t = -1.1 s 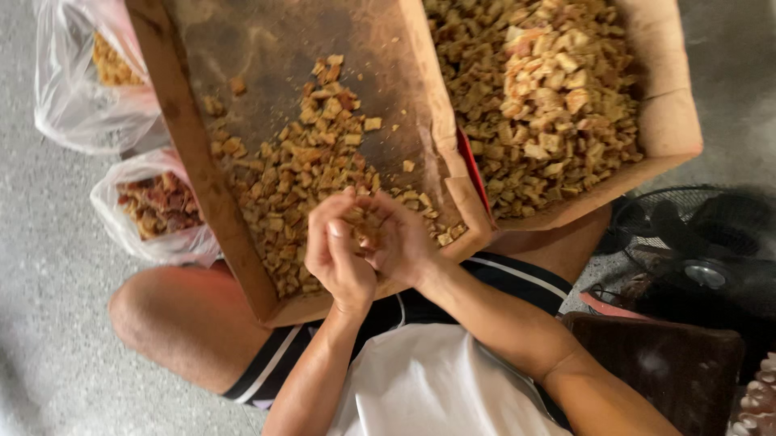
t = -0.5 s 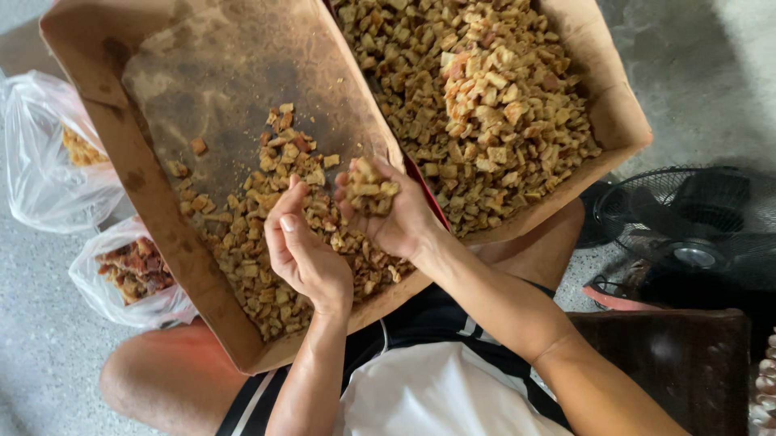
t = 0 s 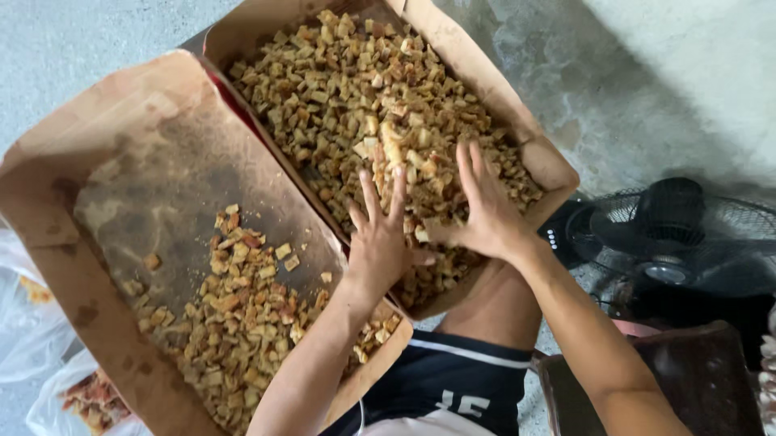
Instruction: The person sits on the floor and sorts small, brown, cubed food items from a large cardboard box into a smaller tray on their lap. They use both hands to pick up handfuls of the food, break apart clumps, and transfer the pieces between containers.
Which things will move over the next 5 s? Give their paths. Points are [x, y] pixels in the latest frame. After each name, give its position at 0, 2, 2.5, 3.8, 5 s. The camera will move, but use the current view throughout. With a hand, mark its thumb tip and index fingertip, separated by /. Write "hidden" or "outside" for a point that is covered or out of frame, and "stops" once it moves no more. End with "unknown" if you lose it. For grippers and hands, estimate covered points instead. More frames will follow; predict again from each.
handful of brown food cubes: hidden hidden hidden [305, 383] [276, 428]
right hand: [428, 237]/[464, 143] [379, 231]/[370, 211] [341, 388]/[319, 367] [316, 343]/[290, 355] [313, 368]/[300, 352]

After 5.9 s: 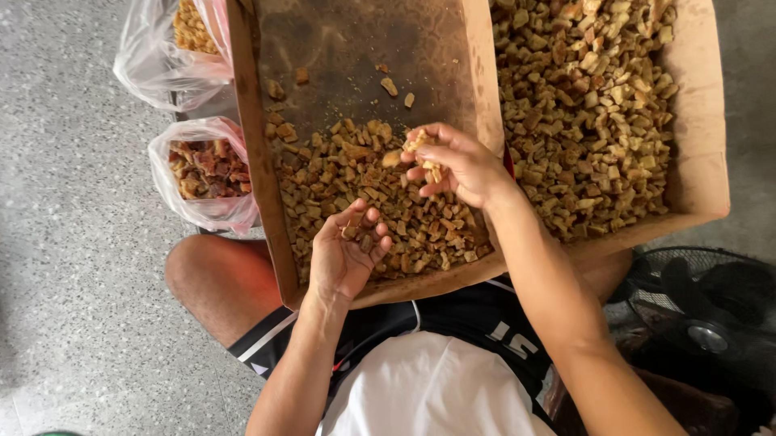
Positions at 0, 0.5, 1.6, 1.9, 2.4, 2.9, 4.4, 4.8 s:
handful of brown food cubes: [359, 233] [372, 241] [380, 263] [363, 248] [354, 244] [366, 253] [366, 253] [347, 255]
left hand: [346, 212]/[360, 206] [359, 218]/[373, 207] [363, 225]/[384, 225] [347, 225]/[362, 217] [368, 221]/[374, 218] [393, 243]/[393, 237] [347, 227]/[365, 229] [333, 220]/[345, 226]
right hand: [420, 148]/[408, 139] [439, 196]/[405, 193] [391, 246]/[377, 232] [385, 143]/[374, 118] [412, 216]/[393, 198] [413, 244]/[400, 221] [401, 199]/[392, 186] [409, 173]/[405, 161]

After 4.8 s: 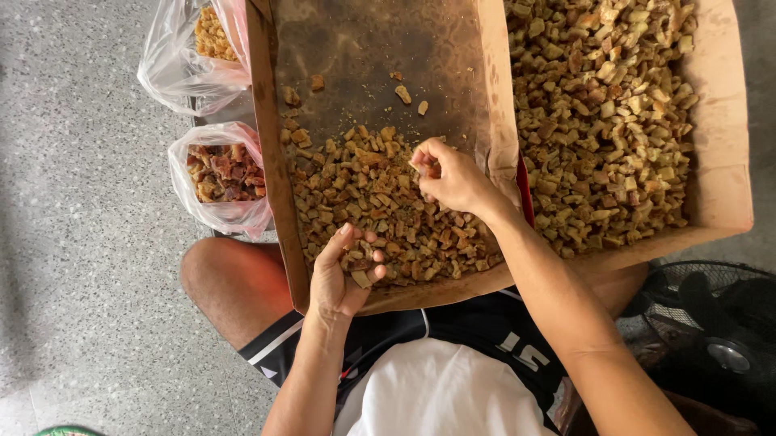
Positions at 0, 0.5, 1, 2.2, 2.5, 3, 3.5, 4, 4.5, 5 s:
handful of brown food cubes: [359, 260] [349, 260] [398, 253] [605, 145] hidden hidden hidden hidden hidden hidden
handful of brown food cubes: hidden hidden hidden hidden hidden hidden [416, 218] [418, 231] [424, 230] [424, 239]
left hand: [346, 227]/[358, 232] [339, 231]/[350, 226] [381, 222]/[406, 213] [389, 240]/[385, 222] [392, 292]/[360, 247] [414, 253]/[393, 225] [395, 222]/[403, 216] [356, 225]/[383, 210] [368, 227]/[388, 205] [366, 221]/[386, 203]
right hand: [421, 181]/[418, 170] [386, 178]/[381, 172] [465, 198]/[414, 206] [629, 124]/[624, 111] [508, 219]/[513, 184] [446, 258]/[451, 203] [437, 221]/[416, 204] [471, 196]/[445, 195] [471, 201]/[445, 198] [473, 203]/[437, 201]

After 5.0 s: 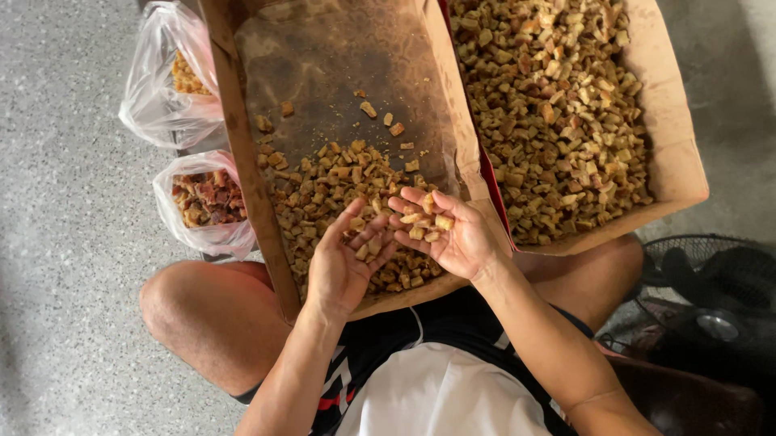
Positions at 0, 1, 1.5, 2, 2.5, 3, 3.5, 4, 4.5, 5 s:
handful of brown food cubes: [398, 230] [360, 229] [343, 233] [330, 229] [337, 228] [336, 230] [368, 198] hidden hidden hidden
pale yellow food piece: hidden hidden hidden hidden hidden hidden [502, 184] [504, 252] [428, 266] [420, 267]
left hand: [341, 218]/[359, 201] [323, 212]/[355, 198] [331, 211]/[347, 207] [313, 206]/[329, 200] [318, 204]/[339, 198] [319, 209]/[336, 202] [362, 168]/[379, 164] [459, 240]/[473, 204] [430, 283]/[432, 253] [422, 281]/[425, 254]
right hand: [440, 192]/[406, 193] [388, 217]/[373, 205] [398, 126]/[401, 113] [366, 112]/[365, 105] [393, 143]/[394, 135] [420, 157]/[421, 160] [538, 193]/[526, 201] [539, 233]/[526, 240] [468, 251]/[460, 256] [483, 253]/[477, 259]

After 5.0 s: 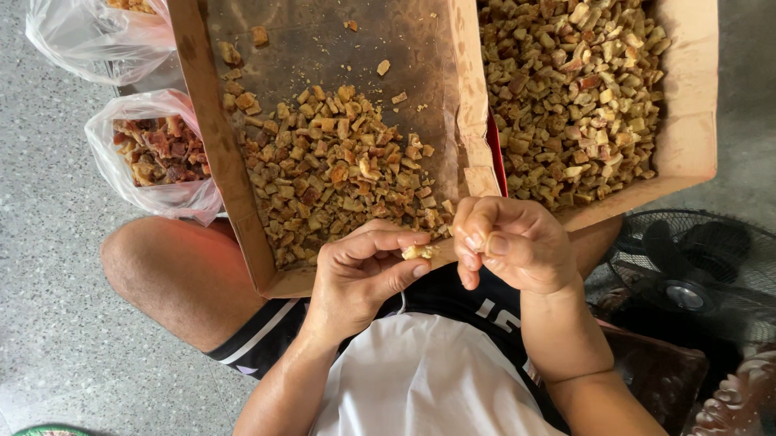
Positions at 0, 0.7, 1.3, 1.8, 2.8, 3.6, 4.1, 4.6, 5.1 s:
pale yellow food piece: [418, 252] [421, 238] [420, 235] [410, 229] [408, 239] hidden hidden hidden hidden
handful of brown food cubes: hidden hidden hidden hidden hidden hidden [396, 230] [386, 204] [383, 197]
left hand: [420, 267]/[424, 236] [420, 251]/[424, 224] [417, 246]/[417, 225] [416, 245]/[419, 218] [408, 245]/[413, 224] [380, 192]/[375, 181] [391, 241]/[369, 218] [334, 191]/[358, 183] [304, 185]/[345, 165]
right hand: [492, 240]/[483, 245] [595, 284]/[581, 288] [545, 281]/[529, 281] [458, 274]/[468, 275] [631, 316]/[630, 337] [560, 221]/[558, 197] [411, 233]/[416, 204] [436, 165]/[406, 168] [438, 163]/[403, 156]

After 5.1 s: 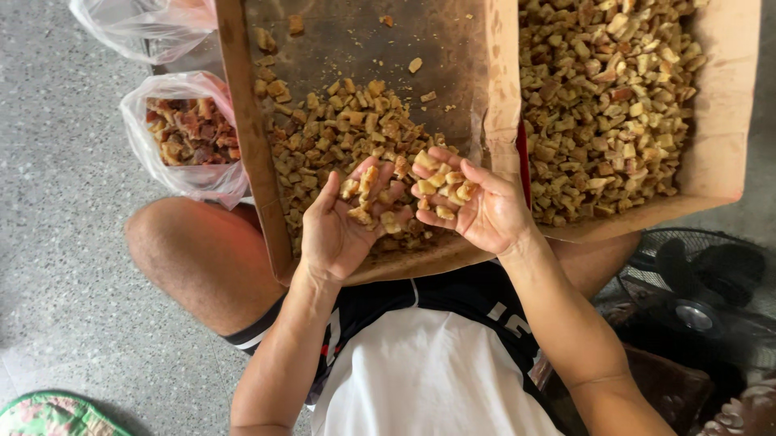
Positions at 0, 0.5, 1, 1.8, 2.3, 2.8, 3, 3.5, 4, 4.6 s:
handful of brown food cubes: [410, 191] [404, 191] [411, 201] [386, 217] [393, 214] [406, 212] [407, 204] [419, 225] [617, 93] hidden
left hand: [332, 173]/[374, 157] [335, 176]/[374, 159] [345, 179]/[386, 165] [375, 197]/[391, 193] [351, 187]/[374, 179] [361, 193]/[374, 182] [356, 190]/[374, 182] [399, 222]/[423, 203] [356, 210]/[346, 191] [394, 229]/[379, 219]
right hand: [468, 162]/[433, 152] [459, 167]/[438, 146] [451, 184]/[435, 171] [391, 217]/[399, 205] [424, 197]/[394, 184] [437, 194]/[413, 172] [443, 181]/[420, 167] [424, 178]/[413, 190] [601, 105]/[606, 87] [442, 212]/[436, 193]

